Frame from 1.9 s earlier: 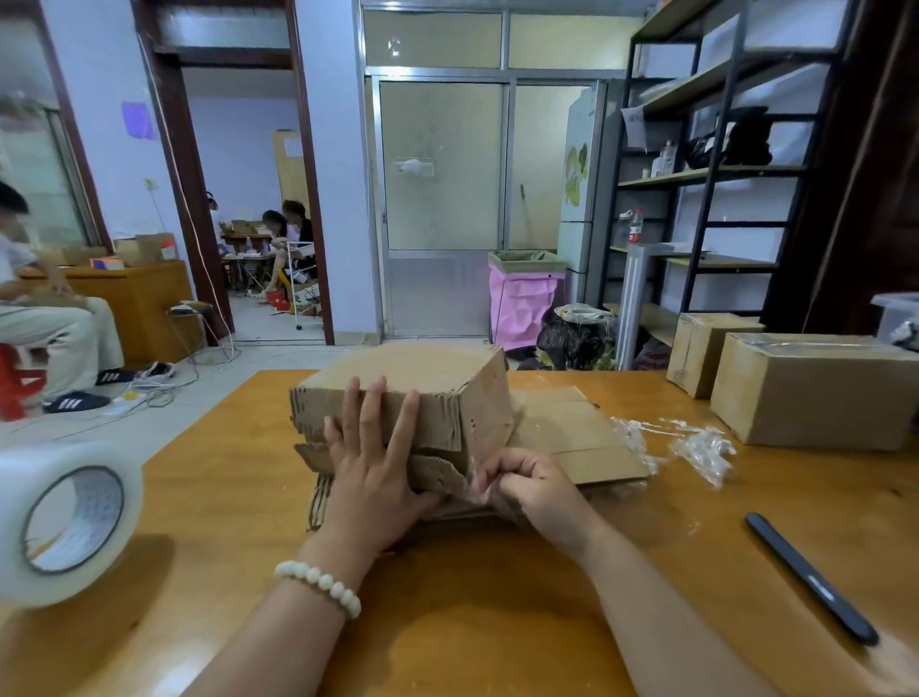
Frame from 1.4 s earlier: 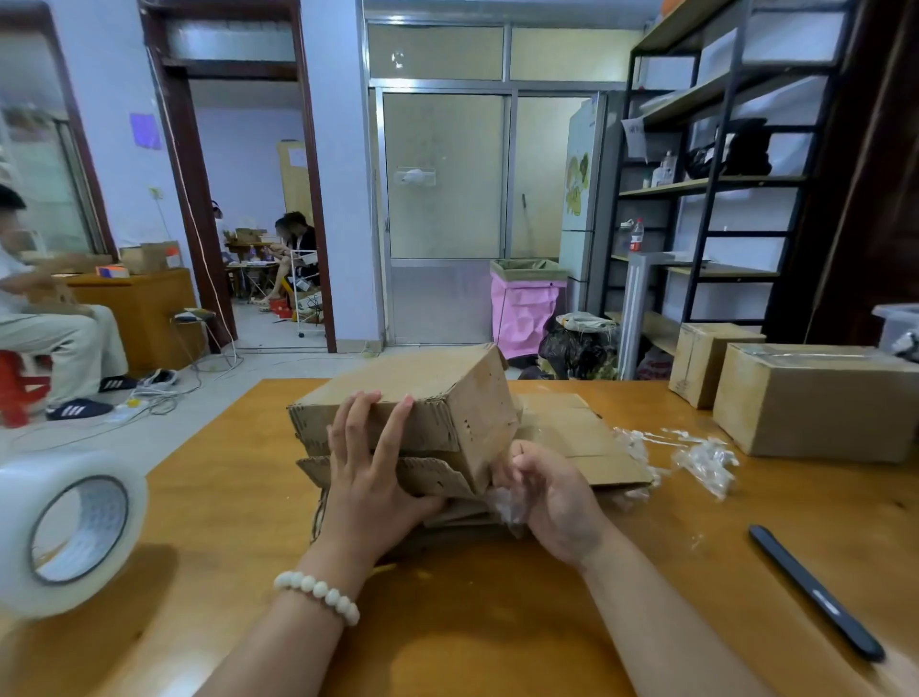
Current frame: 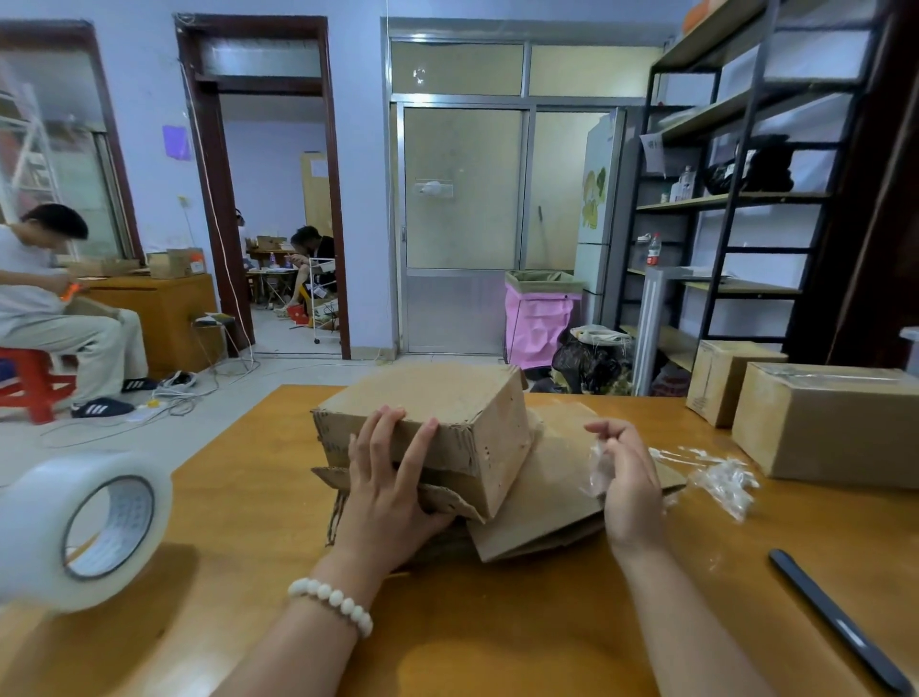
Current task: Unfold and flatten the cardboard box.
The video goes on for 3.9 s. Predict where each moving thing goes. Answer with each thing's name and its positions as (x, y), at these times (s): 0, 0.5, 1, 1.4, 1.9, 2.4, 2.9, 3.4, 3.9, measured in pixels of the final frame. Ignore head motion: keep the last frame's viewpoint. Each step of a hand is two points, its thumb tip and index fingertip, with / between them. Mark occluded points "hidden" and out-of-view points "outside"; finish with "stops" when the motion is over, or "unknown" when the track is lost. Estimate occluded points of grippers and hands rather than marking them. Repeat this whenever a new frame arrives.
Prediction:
worn cardboard box with notched flap: (427, 431) (428, 433) (430, 430) (430, 429) (464, 423) (513, 425) (516, 424) (490, 428) (484, 427)
crumpled strip of clear tape: (600, 467) (695, 460) (705, 459) (709, 470) (716, 487) stops
left hand: (457, 504)/(430, 412) (461, 503)/(433, 414) (464, 499)/(435, 414) (465, 497)/(433, 414) (384, 429)/(351, 382) (397, 444)/(436, 448) (398, 437)/(402, 410) (383, 421)/(376, 414) (383, 434)/(374, 413)
right hand: (605, 435)/(581, 428) (707, 433)/(728, 453) (675, 492)/(672, 472) (727, 459)/(713, 444) (512, 466)/(551, 405) (582, 449)/(586, 445) (447, 497)/(485, 481) (467, 521)/(497, 437) (487, 500)/(502, 429)

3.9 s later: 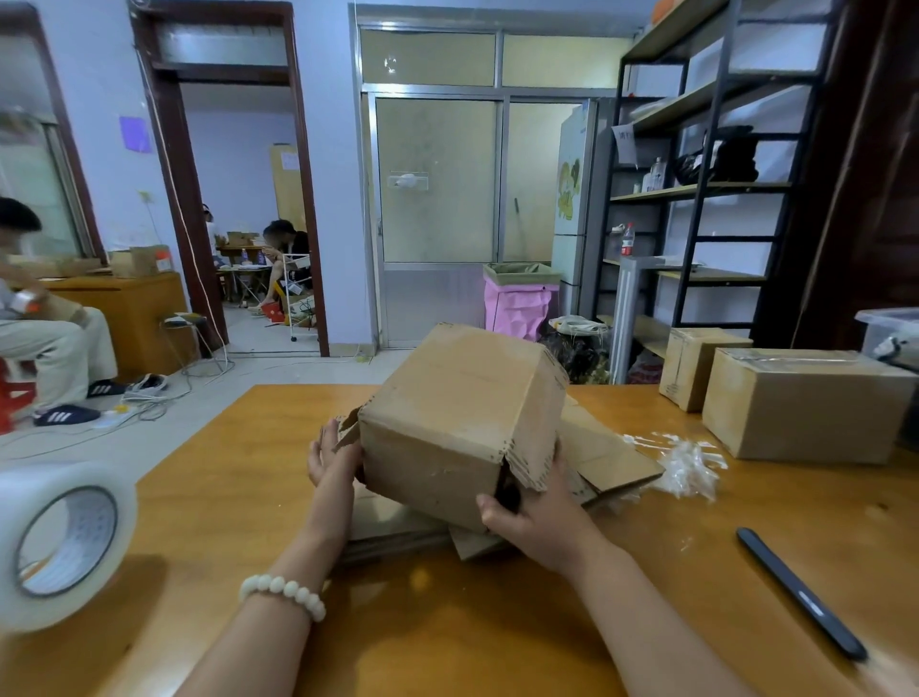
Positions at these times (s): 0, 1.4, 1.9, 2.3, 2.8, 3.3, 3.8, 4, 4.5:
worn cardboard box with notched flap: (459, 421) (447, 420) (466, 403) (462, 403) (468, 414) (472, 408) (453, 413) (449, 424) (426, 428)
left hand: (358, 432)/(349, 411) (410, 442)/(386, 439) (451, 503)/(472, 453) (354, 459)/(361, 443) (386, 459)/(384, 422) (373, 455)/(381, 437) (334, 422)/(375, 429) (347, 424)/(366, 420) (358, 425)/(344, 419)
right hand: (463, 494)/(476, 423) (538, 441)/(543, 434) (460, 468)/(467, 401) (504, 450)/(515, 415) (546, 445)/(548, 444) (448, 494)/(483, 453) (488, 465)/(490, 450) (501, 473)/(492, 457) (502, 455)/(514, 437)

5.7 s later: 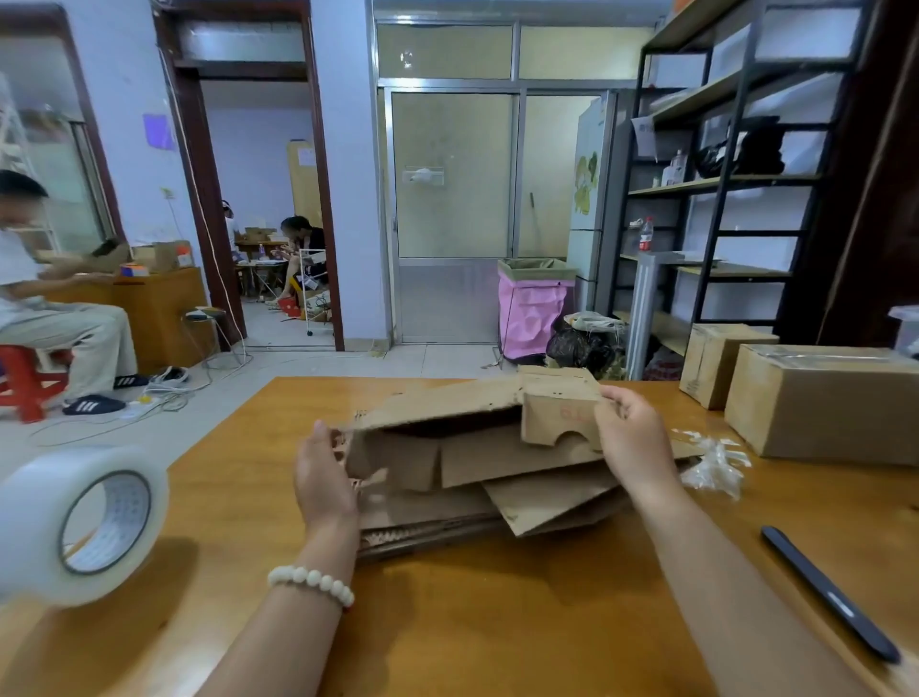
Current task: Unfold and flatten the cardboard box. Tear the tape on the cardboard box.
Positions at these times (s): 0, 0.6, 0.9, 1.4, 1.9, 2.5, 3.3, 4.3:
worn cardboard box with notched flap: (481, 424) (492, 434) (475, 433) (468, 435) (466, 444) (456, 453) (451, 411) (443, 466)
stack of flattened cardboard: (485, 510) (485, 510) (477, 514) (478, 511) (477, 516) (454, 527) (462, 409) (447, 535)
left hand: (319, 418)/(340, 427) (378, 435)/(354, 418) (368, 448)/(362, 424) (390, 449)/(385, 442) (433, 509)/(402, 457) (362, 460)/(336, 455) (362, 432)/(330, 395) (356, 463)/(343, 447)
right hand: (599, 401)/(595, 379) (636, 424)/(641, 429) (577, 444)/(561, 432) (594, 432)/(595, 420) (567, 454)/(587, 432) (546, 461)/(576, 448) (527, 474)/(566, 431) (537, 470)/(577, 455)

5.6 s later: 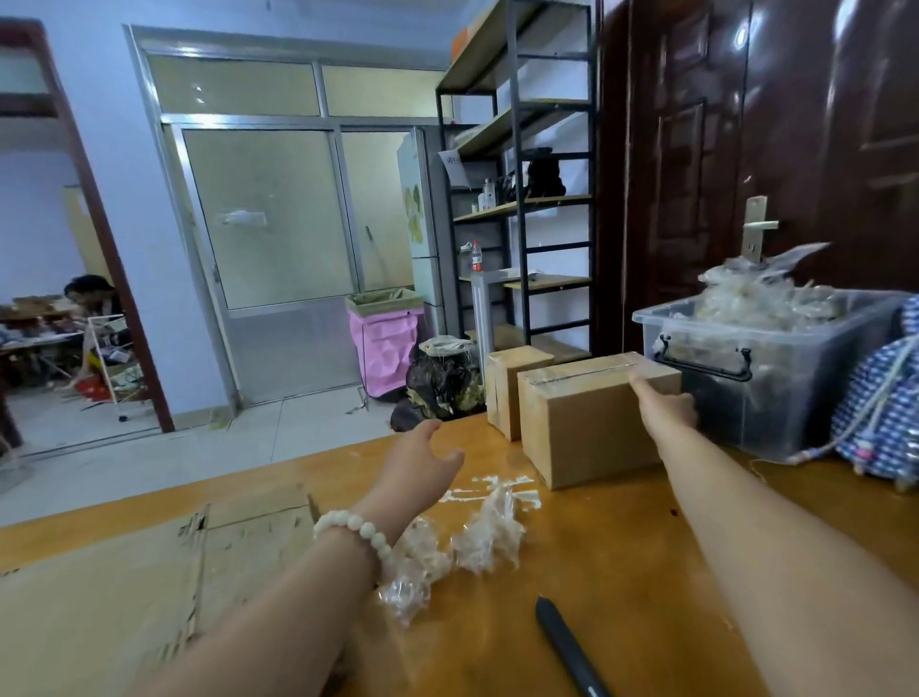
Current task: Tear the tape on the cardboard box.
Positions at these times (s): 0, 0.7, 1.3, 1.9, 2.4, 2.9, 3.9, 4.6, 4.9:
long taped cardboard box: (599, 418) (594, 410) (166, 475) (54, 652) (30, 669) (25, 614) (28, 617) (39, 619) (37, 620)
left hand: (458, 440)/(437, 410) (517, 368)/(506, 385) (95, 410)/(67, 424) (11, 529)/(82, 531) outside/(42, 563) (72, 637)/outside (201, 685)/outside (200, 694)/outside (203, 687)/outside
right hand: (635, 374)/(683, 393) (680, 395)/(684, 408) (293, 448)/(313, 430) (162, 567)/(210, 607) (183, 603)/(186, 569) (183, 608)/(197, 534) (137, 634)/(181, 559) (151, 626)/(184, 571) (146, 628)/(173, 592)

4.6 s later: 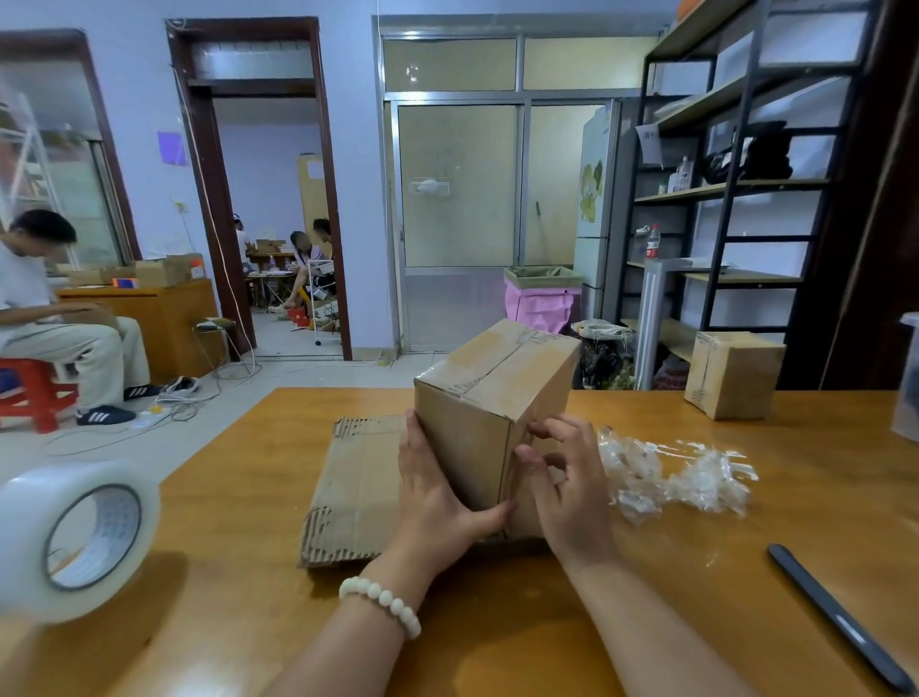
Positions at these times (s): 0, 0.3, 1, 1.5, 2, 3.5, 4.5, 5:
right hand: (526, 441)/(529, 419) (521, 442)/(522, 430) (526, 437)/(519, 436) (516, 443)/(515, 441) (523, 442)/(520, 433) (518, 443)/(520, 426) (519, 442)/(518, 440) (544, 440)/(530, 435)

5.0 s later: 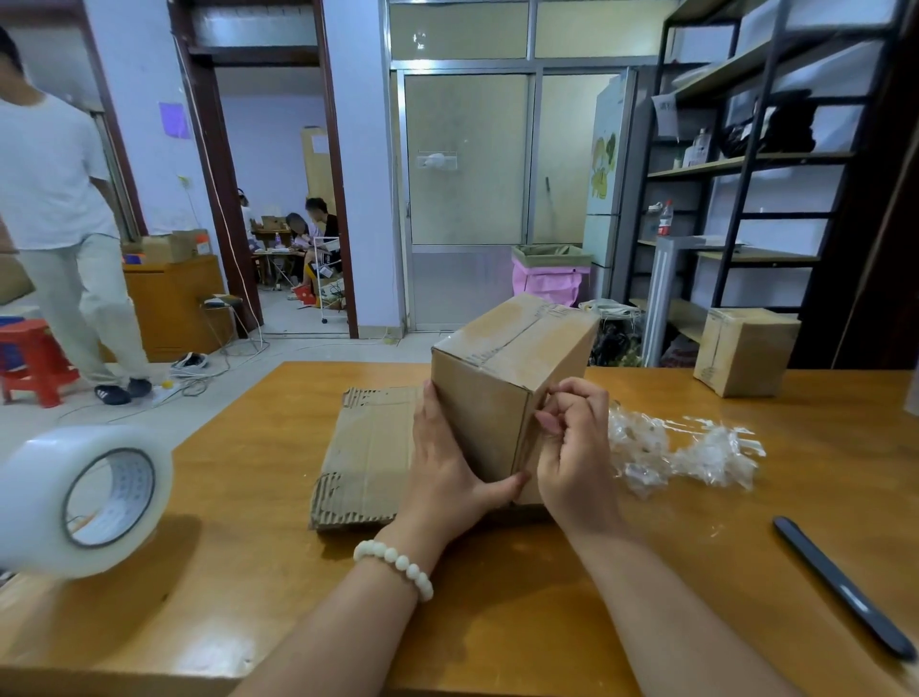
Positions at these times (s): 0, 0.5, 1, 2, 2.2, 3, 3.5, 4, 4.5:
long taped cardboard box: (510, 382) (510, 380) (512, 380) (516, 380) (512, 381) (511, 385) (516, 387) (519, 388) (528, 375)
right hand: (552, 410)/(538, 405) (536, 405)/(544, 388) (574, 389)/(569, 378) (545, 371)/(508, 322) (529, 357)/(506, 306) (557, 337)/(524, 314) (531, 385)/(524, 385) (499, 341)/(505, 348) (482, 379)/(477, 330)

